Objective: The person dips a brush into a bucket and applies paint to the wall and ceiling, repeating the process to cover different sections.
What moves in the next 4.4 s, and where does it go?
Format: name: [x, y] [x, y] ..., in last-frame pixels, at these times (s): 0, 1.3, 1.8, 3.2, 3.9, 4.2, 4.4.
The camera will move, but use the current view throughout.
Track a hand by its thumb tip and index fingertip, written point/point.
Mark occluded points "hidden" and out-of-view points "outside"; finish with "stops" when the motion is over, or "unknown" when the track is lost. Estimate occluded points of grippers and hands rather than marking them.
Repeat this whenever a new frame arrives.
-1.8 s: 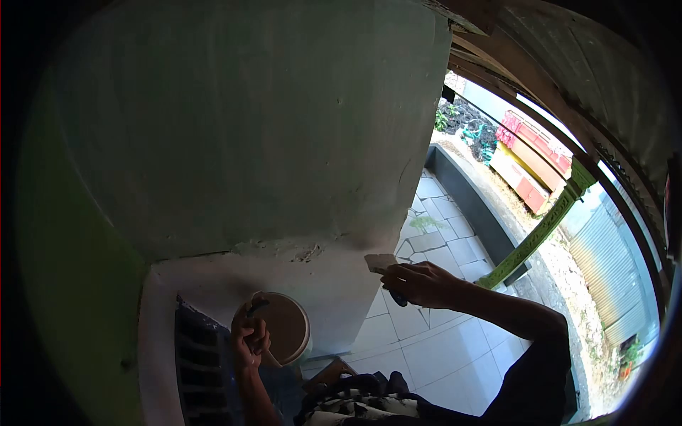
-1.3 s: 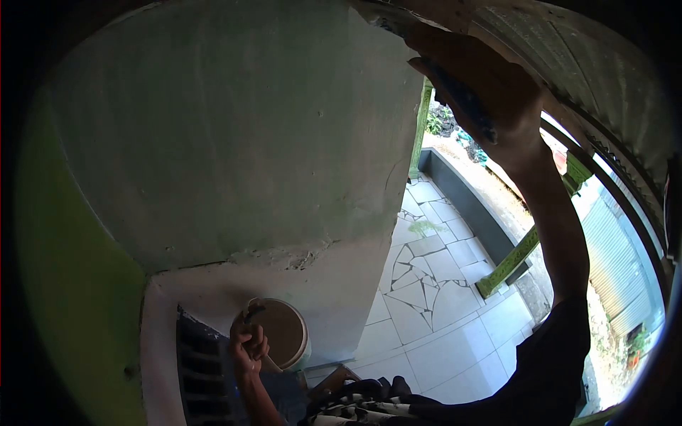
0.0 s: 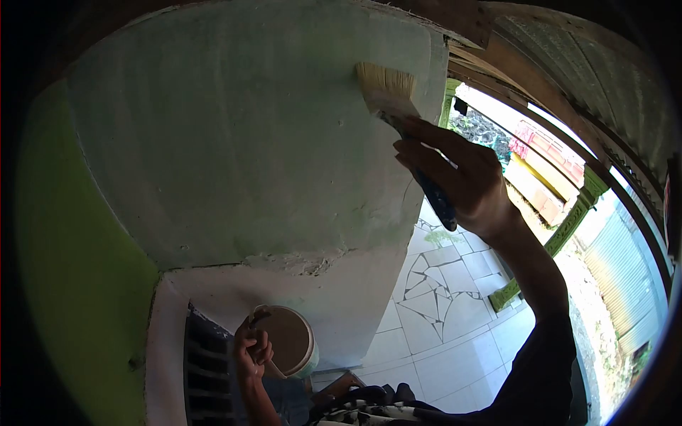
wide paintbrush with blue handle: [403, 133] [414, 232] [444, 151] [393, 195] [443, 117] [366, 129] [347, 243]
white paint bucket: [281, 342] [285, 343] [283, 342] [281, 341] [261, 339] [254, 341] [248, 345]
small black-handled brush: [258, 317] [261, 318] [259, 318] [260, 319] [246, 316] [238, 319] [235, 321]
left hand: [251, 338]/[263, 314] [254, 338]/[266, 315] [253, 338]/[267, 317] [253, 341]/[266, 315] [236, 336]/[251, 312] [229, 337]/[246, 314] [227, 340]/[243, 319]
right hand: [408, 163]/[405, 146] [420, 254]/[418, 248] [455, 163]/[444, 151] [403, 223]/[396, 209] [402, 94]/[401, 74] [371, 162]/[359, 148] [354, 269]/[346, 263]

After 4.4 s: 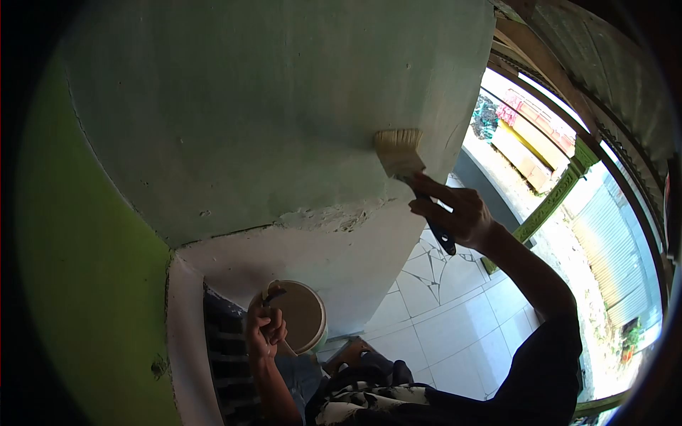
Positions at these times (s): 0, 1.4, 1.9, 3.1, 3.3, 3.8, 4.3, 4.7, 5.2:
wide paintbrush with blue handle: [415, 184] [362, 287] [323, 308] [265, 330] [248, 338] hidden hidden hidden [258, 324]
white paint bucket: [291, 317] [279, 331] [271, 358] [237, 372] [235, 370] [236, 373] [236, 369] [234, 371] [239, 370]
small black-handled brush: [273, 293] [265, 316] [266, 356] [221, 365] [215, 361] [212, 354] [214, 349] [212, 352] [220, 352]
left hand: [266, 316]/[280, 289] [262, 331]/[272, 311] [269, 361]/[271, 354] [218, 372]/[223, 362] [211, 370]/[218, 356] [209, 363]/[218, 355] [216, 360]/[216, 341] [215, 361]/[217, 345] [221, 362]/[224, 348]
right hand: [421, 211]/[416, 204] [374, 291]/[372, 288] [332, 318]/[327, 314] [272, 317]/[266, 315] [250, 331]/[241, 328] [252, 372]/[230, 368] [245, 377]/[239, 373] [234, 363]/[217, 361] [268, 315]/[261, 312]

